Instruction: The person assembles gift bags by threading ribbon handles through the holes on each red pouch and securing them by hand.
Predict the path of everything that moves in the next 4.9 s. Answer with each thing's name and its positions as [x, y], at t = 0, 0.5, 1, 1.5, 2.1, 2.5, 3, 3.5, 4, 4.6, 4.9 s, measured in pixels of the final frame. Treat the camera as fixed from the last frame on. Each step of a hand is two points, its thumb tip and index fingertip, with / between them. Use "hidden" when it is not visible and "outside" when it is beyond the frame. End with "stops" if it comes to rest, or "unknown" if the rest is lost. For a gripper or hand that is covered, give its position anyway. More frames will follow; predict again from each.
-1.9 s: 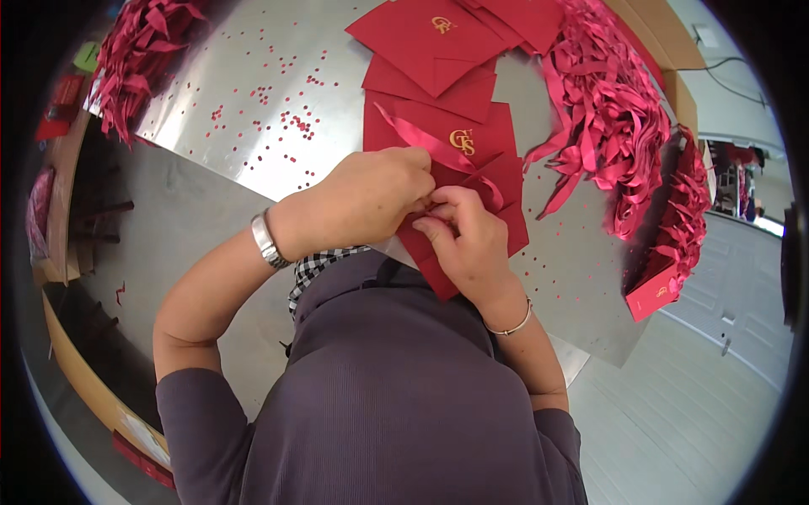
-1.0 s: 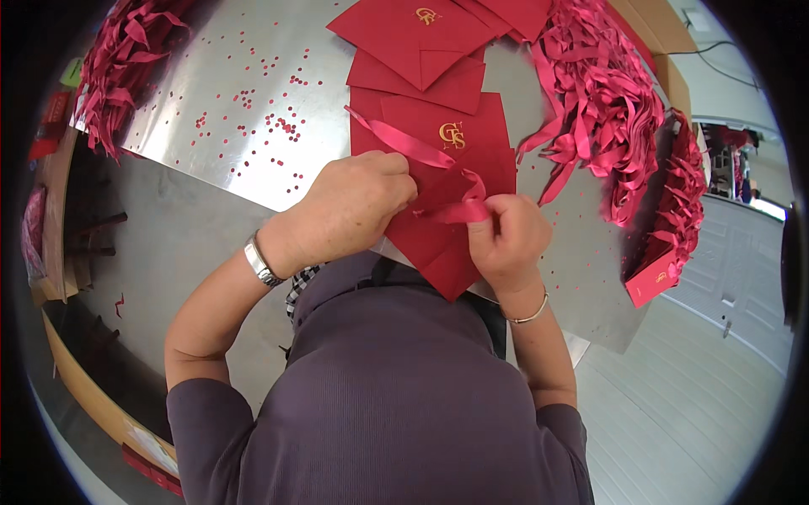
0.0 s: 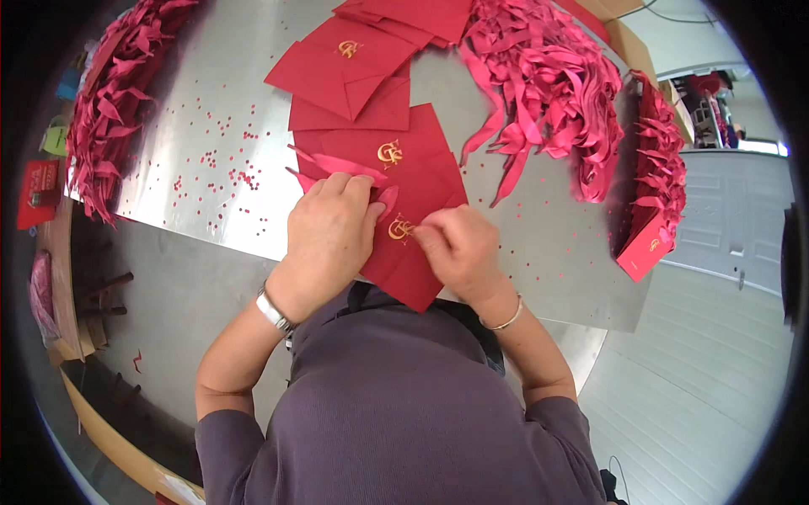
red gift bag with gold logo: [410, 237] [429, 243] [388, 212] [391, 243] [385, 253] [394, 261] [376, 252] [365, 254] [374, 256] [380, 245] [382, 249]
pink satin ribbon: [384, 198] [344, 174] [360, 120] [377, 140] [378, 148] [376, 158] [369, 154] [355, 161] [353, 161] [355, 151] [360, 152]
pink satin ribbon: [484, 130] [501, 128] [482, 209] [475, 188] [474, 192] [476, 182] [478, 192] [388, 212] [409, 227] [437, 217] [407, 236]
left hand: [369, 206]/[367, 187] [347, 217]/[348, 205] [332, 194]/[335, 171] [381, 204]/[381, 182] [382, 210]/[381, 197] [385, 227]/[384, 220] [375, 204]/[386, 201] [290, 185]/[293, 171] [322, 248]/[320, 231] [321, 249]/[321, 226] [328, 256]/[327, 241]
right hand: [426, 220]/[440, 223] [508, 156]/[505, 151] [415, 231]/[416, 225] [414, 204]/[418, 196] [399, 211]/[407, 210] [402, 210]/[414, 214] [382, 219]/[391, 195] [378, 235]/[388, 171] [422, 253]/[414, 198] [545, 280]/[552, 270] [490, 274]/[514, 210]

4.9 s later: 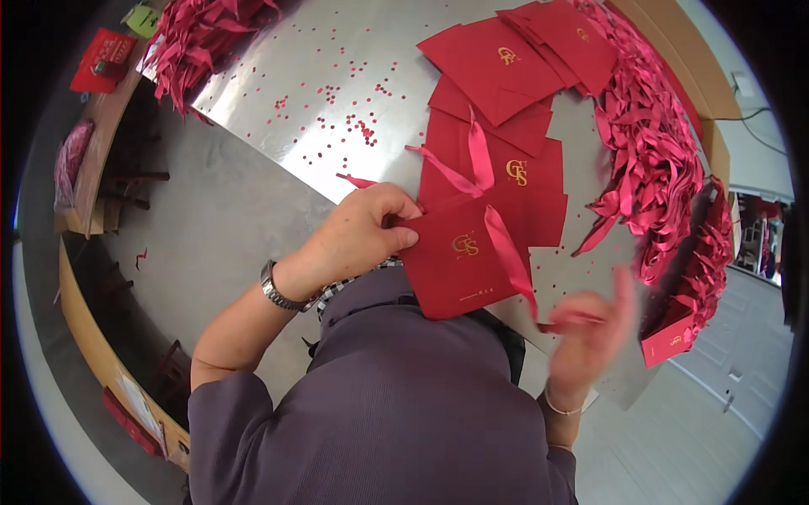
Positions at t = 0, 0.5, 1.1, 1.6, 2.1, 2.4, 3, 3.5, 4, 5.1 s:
red gift bag with gold logo: [465, 252] [448, 259] [444, 258] [441, 260] [440, 257] [438, 251] [444, 256] [442, 255] [443, 253] [451, 235]
pink satin ribbon: [480, 154] [481, 159] [477, 152] [475, 152] [471, 145] [459, 140] [453, 141] [449, 138] [439, 134] [431, 137]
pink satin ribbon: [508, 252] [496, 226] [495, 220] [493, 222] [488, 209] [484, 202] [463, 182] [481, 193] [480, 190] [473, 193]
right hand: [568, 313]/[603, 266] [443, 256]/[443, 237] [439, 241]/[442, 237] [436, 245]/[441, 242] unknown

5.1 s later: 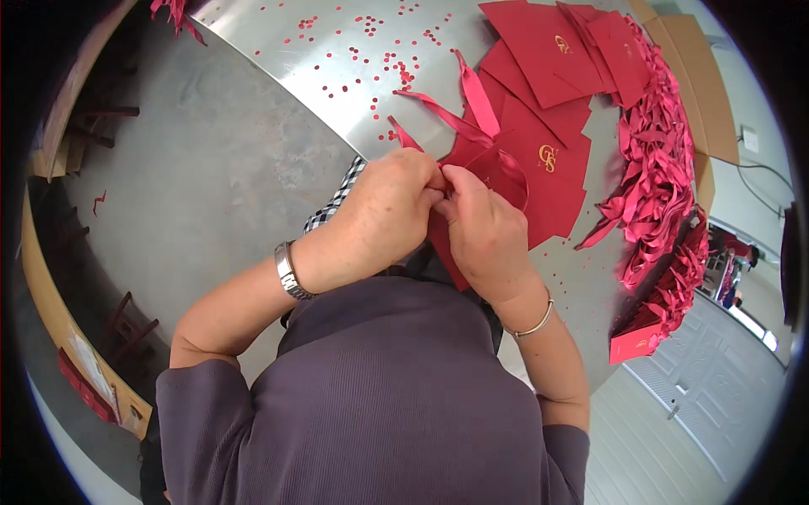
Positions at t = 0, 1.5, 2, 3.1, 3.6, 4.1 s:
red gift bag with gold logo: [478, 208] [479, 208] [474, 204] [458, 178] [632, 355] [631, 349]
red gift bag with gold logo: [537, 154] [537, 154] [537, 154] [537, 154] [537, 154] [533, 174]
pink satin ribbon: [478, 101] [477, 101] [480, 98] [519, 117] [666, 332] hidden
pink satin ribbon: [511, 170] [463, 163] [467, 163] [503, 179] [647, 352] [638, 334]
left hand: [431, 188]/[429, 185] [377, 51]/[377, 53] [446, 112]/[450, 106] [417, 195]/[405, 194] [484, 178]/[495, 156] [506, 148]/[525, 125]
right hand: [442, 194]/[452, 172] [470, 250]/[513, 211] [471, 248]/[509, 210] [489, 245]/[559, 219] [627, 368]/[631, 369] [620, 366]/[622, 375]

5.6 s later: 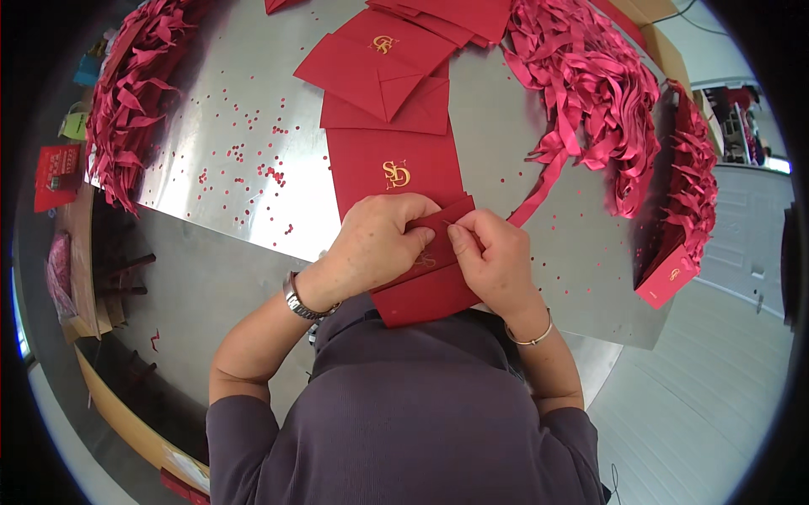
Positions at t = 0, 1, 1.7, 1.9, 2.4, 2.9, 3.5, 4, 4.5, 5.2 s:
red gift bag with gold logo: [426, 268] [404, 273] [409, 258] [415, 258] [418, 258] [416, 267] [408, 266] stops
pink satin ribbon: [533, 202] [515, 209] [445, 232] [470, 241] [477, 256] [430, 239] [418, 218] [390, 201] [412, 215] [417, 213]
left hand: [424, 233]/[432, 216] [418, 230]/[424, 225] [354, 246]/[354, 226] [360, 245]/[357, 226] [361, 243]/[355, 230] [365, 252]/[368, 242] [361, 250]/[370, 238] [360, 249]/[373, 234] stops
right hand: [453, 228]/[462, 231] [426, 249]/[449, 233] [452, 256]/[462, 216] [515, 284]/[519, 246] [586, 374]/[570, 338] [399, 285]/[409, 283] [381, 249]/[402, 260] [389, 247]/[398, 249] [387, 250]/[406, 256] [384, 244]/[404, 251]

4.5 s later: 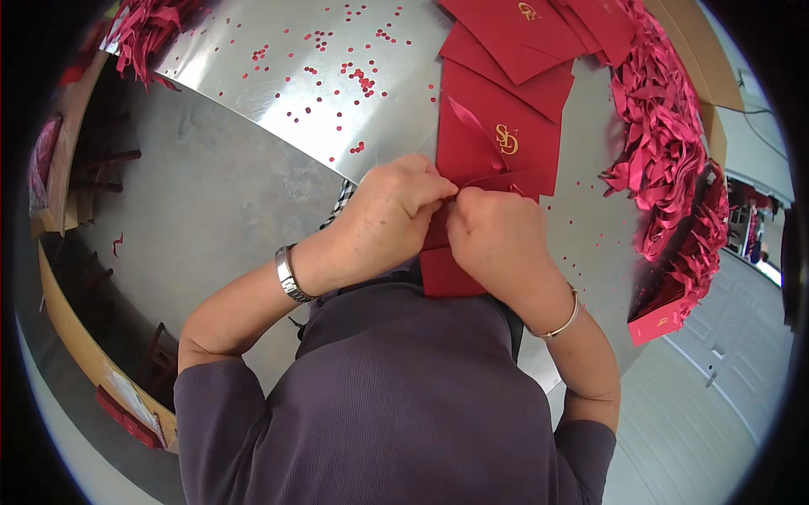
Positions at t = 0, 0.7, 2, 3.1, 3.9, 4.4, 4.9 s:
red gift bag with gold logo: [465, 237] [466, 237] [460, 220] [473, 213] [516, 185] [512, 167] [476, 222]
pink satin ribbon: [508, 184] [516, 185] [466, 240] [459, 165] [452, 91] [455, 91] [476, 86]
pink satin ribbon: hidden hidden hidden hidden [588, 255] [613, 250] [598, 215]
left hand: [429, 200]/[451, 192] [435, 199]/[453, 188] [396, 142]/[403, 135] [445, 152]/[444, 132] [432, 140]/[454, 138] [470, 149]/[459, 114] [466, 174]/[468, 156]
right hand: [454, 210]/[469, 223] [453, 202]/[470, 217] [469, 275]/[521, 226] [513, 261]/[545, 219] [575, 276]/[588, 256] [557, 245]/[559, 240] [518, 202]/[524, 199]

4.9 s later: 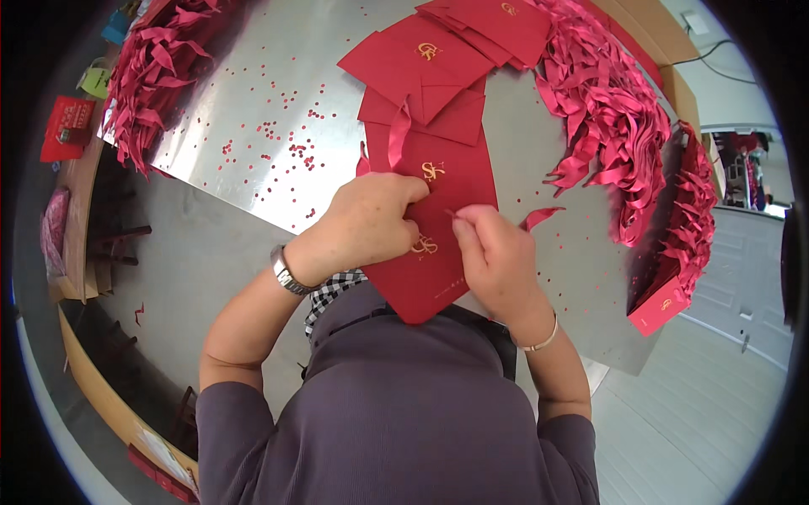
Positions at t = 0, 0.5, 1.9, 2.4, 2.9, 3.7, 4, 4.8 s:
pink satin ribbon: [536, 220] [532, 222] [538, 205] [533, 208] [441, 219] [488, 262] [489, 278] [445, 228]
left hand: [406, 215]/[407, 200] [423, 218]/[428, 200] [423, 225]/[431, 202] [425, 209]/[437, 204] [323, 178]/[327, 163] [365, 255]/[363, 239] [368, 261]/[365, 246] [369, 255]/[369, 241]
right hand: [454, 229]/[460, 225] [447, 214]/[455, 221] [444, 210]/[459, 216] [439, 225]/[458, 224] [437, 238]/[454, 225] [541, 369]/[550, 319] [556, 403]/[549, 356] [393, 268]/[404, 256]

